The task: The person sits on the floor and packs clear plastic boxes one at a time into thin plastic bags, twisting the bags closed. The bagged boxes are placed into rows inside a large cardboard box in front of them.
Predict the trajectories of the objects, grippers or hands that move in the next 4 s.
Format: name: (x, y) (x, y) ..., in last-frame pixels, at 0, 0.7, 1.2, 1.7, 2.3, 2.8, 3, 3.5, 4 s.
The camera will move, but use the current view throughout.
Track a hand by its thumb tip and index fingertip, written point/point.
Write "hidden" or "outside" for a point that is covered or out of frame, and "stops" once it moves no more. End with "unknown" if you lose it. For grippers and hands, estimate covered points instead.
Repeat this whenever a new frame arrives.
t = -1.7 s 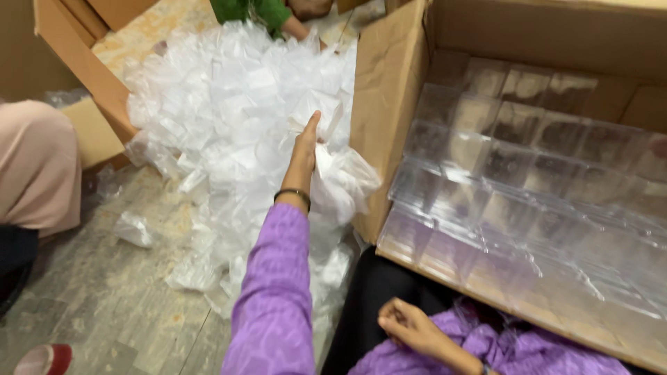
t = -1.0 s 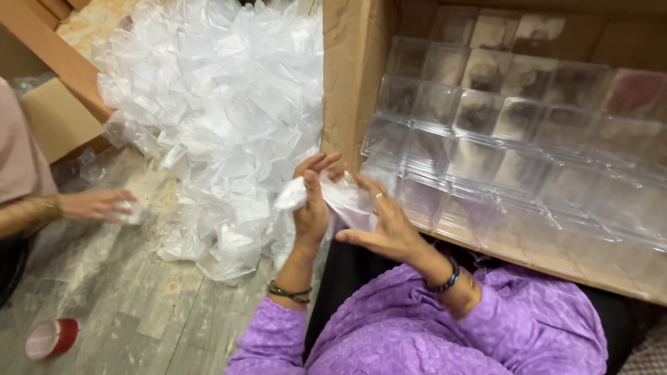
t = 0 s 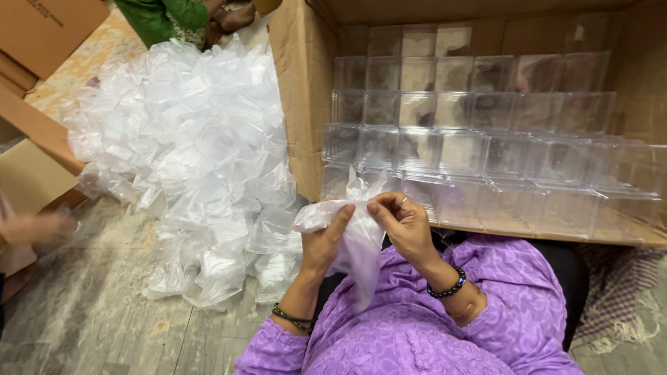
bunch of thin plastic bags: (354, 237) (360, 256) (358, 258) (351, 268) (370, 276) (499, 222) (493, 217) (326, 297) (330, 329)
thin clear plastic bag: hidden hidden hidden hidden (418, 269) (535, 166) (531, 165) (305, 243) (317, 276)
clear plastic box: hidden hidden hidden hidden hidden hidden hidden (335, 245) (334, 264)
left hand: (351, 208)/(350, 208) (359, 213)/(357, 217) (362, 216)/(363, 214) (363, 228)/(363, 242) (395, 230)/(397, 235) (525, 145)/(526, 142) (512, 152)/(517, 148) (304, 248)/(308, 245) (318, 264)/(327, 273)
right hand: (373, 207)/(371, 206) (374, 217)/(372, 216) (378, 220)/(376, 217) (376, 223)/(373, 229) (454, 243)/(452, 236) (582, 154)/(585, 155) (583, 151)/(579, 161) (356, 235)/(356, 239) (343, 242)/(347, 248)

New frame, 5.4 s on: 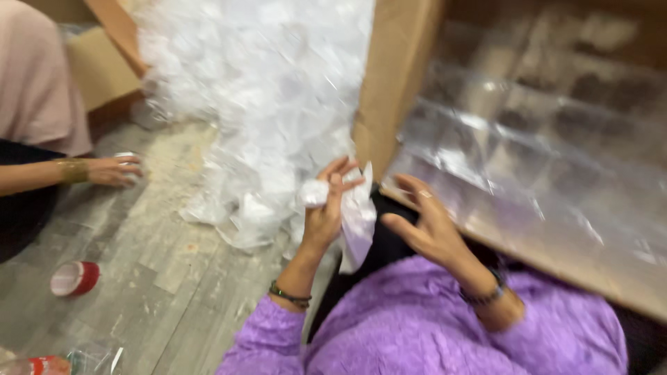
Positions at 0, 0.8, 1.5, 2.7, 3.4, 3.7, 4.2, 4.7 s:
bunch of thin plastic bags: (352, 217) (393, 253) (346, 292) (458, 264) (339, 307) (313, 234) (340, 232) (374, 260)
thin clear plastic bag: hidden hidden (399, 280) (496, 223) (383, 271) (327, 188) hidden hidden
clear plastic box: hidden hidden hidden hidden (383, 268) (327, 185) hidden hidden
left hand: (337, 177)/(345, 159) (404, 216)/(401, 210) (375, 237)/(381, 242) (477, 184)/(476, 188) (362, 248)/(371, 252) (311, 180)/(306, 195) (335, 190)/(341, 181) (389, 221)/(386, 218)
right hand: (385, 214)/(396, 177) (424, 214)/(416, 217) (443, 265)/(441, 258) (552, 231)/(542, 218) (375, 220)/(382, 228) (366, 237)/(368, 214) (377, 234)/(388, 197) (401, 233)/(398, 229)

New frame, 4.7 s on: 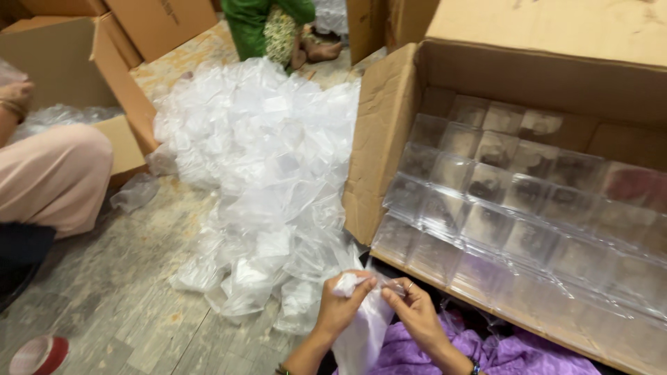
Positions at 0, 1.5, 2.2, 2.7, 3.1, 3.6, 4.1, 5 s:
bunch of thin plastic bags: (362, 323) (374, 337) (351, 283) (363, 272) (351, 339) (333, 346) outside (355, 311)
thin clear plastic bag: hidden hidden (385, 268) (400, 226) (370, 289) (366, 310) (381, 321) hidden
clear plastic box: hidden hidden hidden (399, 284) (374, 299) (371, 323) (383, 319) hidden
left hand: (375, 282)/(372, 279) (389, 289)/(388, 301) (366, 236)/(372, 234) (377, 225)/(377, 230) (347, 288)/(354, 278) (353, 297)/(363, 302) (361, 335)/(367, 343) (354, 265)/(357, 254)
right hand: (387, 295)/(384, 291) (410, 285)/(408, 291) (413, 256)/(417, 253) (427, 241)/(426, 245) (402, 288)/(399, 289) (397, 306)/(396, 310) (358, 308)/(364, 294) (375, 296)/(375, 273)

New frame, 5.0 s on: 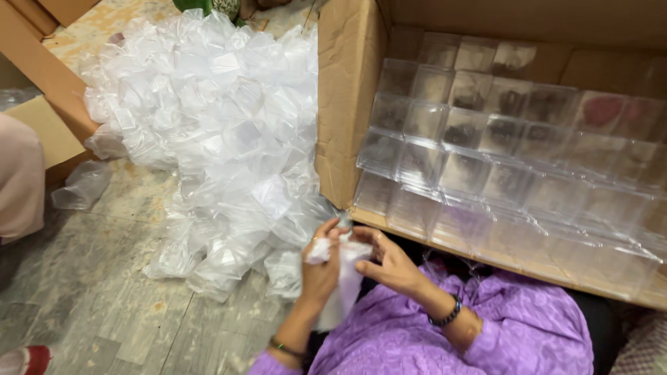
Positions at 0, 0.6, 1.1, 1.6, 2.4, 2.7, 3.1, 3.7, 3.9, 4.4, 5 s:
bunch of thin plastic bags: (342, 276) (373, 271) (320, 318) (372, 249) (308, 316) (308, 175) (301, 145) (358, 277) (366, 259) (384, 267) (388, 295)
thin clear plastic bag: hidden hidden (375, 302) (391, 214) (355, 278) (305, 113) hidden hidden hidden hidden hidden
clear plastic box: hidden hidden hidden hidden (357, 270) (305, 113) hidden hidden hidden hidden hidden
left hand: (335, 231)/(337, 219) (381, 234)/(374, 234) (339, 254)/(345, 264) (376, 200)/(381, 196) (330, 260)/(337, 260) (297, 113)/(287, 135) (294, 103)/(277, 97) (374, 237)/(369, 222) (362, 214)/(370, 211) (398, 228)/(395, 213) (395, 247)/(390, 258)
right hand: (360, 259)/(358, 235) (403, 232)/(398, 234) (417, 263)/(413, 260) (429, 210)/(430, 213) (364, 230)/(353, 240) (369, 265)/(371, 247) (382, 267)/(384, 250) (391, 230)/(388, 228) (431, 220)/(437, 206) (420, 222)/(416, 220) (416, 250)/(413, 254)

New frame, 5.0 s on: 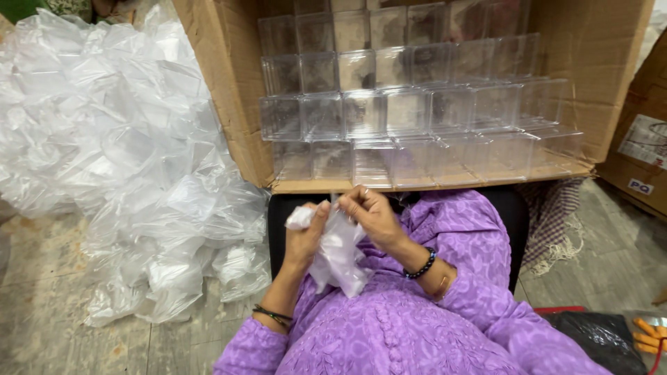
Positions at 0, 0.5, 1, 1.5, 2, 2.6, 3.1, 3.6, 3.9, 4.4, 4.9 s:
bunch of thin plastic bags: (333, 250) (342, 234) (321, 250) (335, 221) (302, 259) (287, 269) (339, 266) (254, 224) (215, 173) (287, 203) (326, 235)
thin clear plastic bag: hidden hidden (359, 236) (348, 179) (280, 225) (279, 248) (276, 184) (224, 176) (194, 131) hidden hidden
clear plastic box: hidden hidden hidden hidden (293, 210) (285, 247) (276, 190) (224, 176) (194, 131) hidden hidden
left hand: (327, 204)/(327, 216) (335, 194)/(332, 209) (329, 206)/(336, 205) (337, 175)/(342, 170) (265, 219)/(271, 211) (264, 241)/(269, 233) (317, 237)/(320, 225) (229, 179)/(226, 194) (186, 121)/(170, 145) (249, 171)/(257, 158) (323, 195)/(319, 197)
right hand: (345, 200)/(344, 204) (362, 192)/(357, 195) (388, 204)/(386, 200) (389, 154)/(390, 160) (320, 192)/(319, 195) (312, 256)/(300, 228) (299, 189)/(291, 184) (286, 215)/(285, 196) (311, 226)/(310, 209) (302, 211)/(297, 162) (349, 188)/(346, 194)

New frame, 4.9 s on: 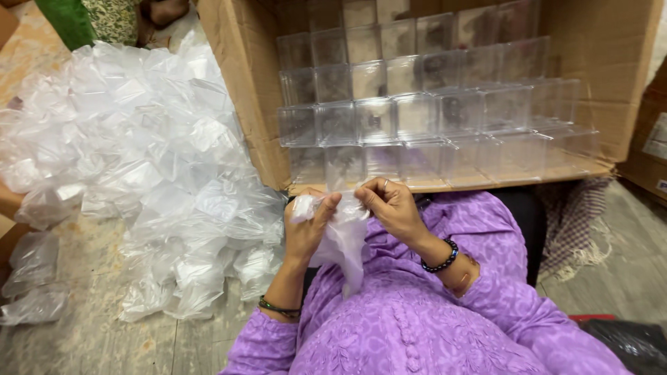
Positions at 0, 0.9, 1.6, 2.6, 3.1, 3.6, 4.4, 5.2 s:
bunch of thin plastic bags: (340, 234) (376, 216) (391, 220) (347, 199) (313, 221) (328, 294) (339, 278) (341, 281)
thin clear plastic bag: hidden (407, 186) (397, 187) (390, 239) (350, 266) hidden hidden hidden
clear plastic box: hidden hidden hidden (499, 245) (445, 219) (403, 250) (389, 229) (385, 241)
left hand: (337, 196)/(333, 199) (389, 165)/(393, 161) (409, 179)/(411, 181) (417, 178)/(401, 178) (386, 210)/(377, 206) (361, 251)/(368, 254) (390, 260)/(373, 197) (377, 224)/(387, 218)
right hand: (362, 190)/(359, 196) (438, 173)/(442, 163) (440, 168)/(445, 144) (503, 230)/(513, 214) (444, 237)/(462, 187) (401, 274)/(403, 229) (390, 262)/(400, 209) (396, 279)/(390, 208)

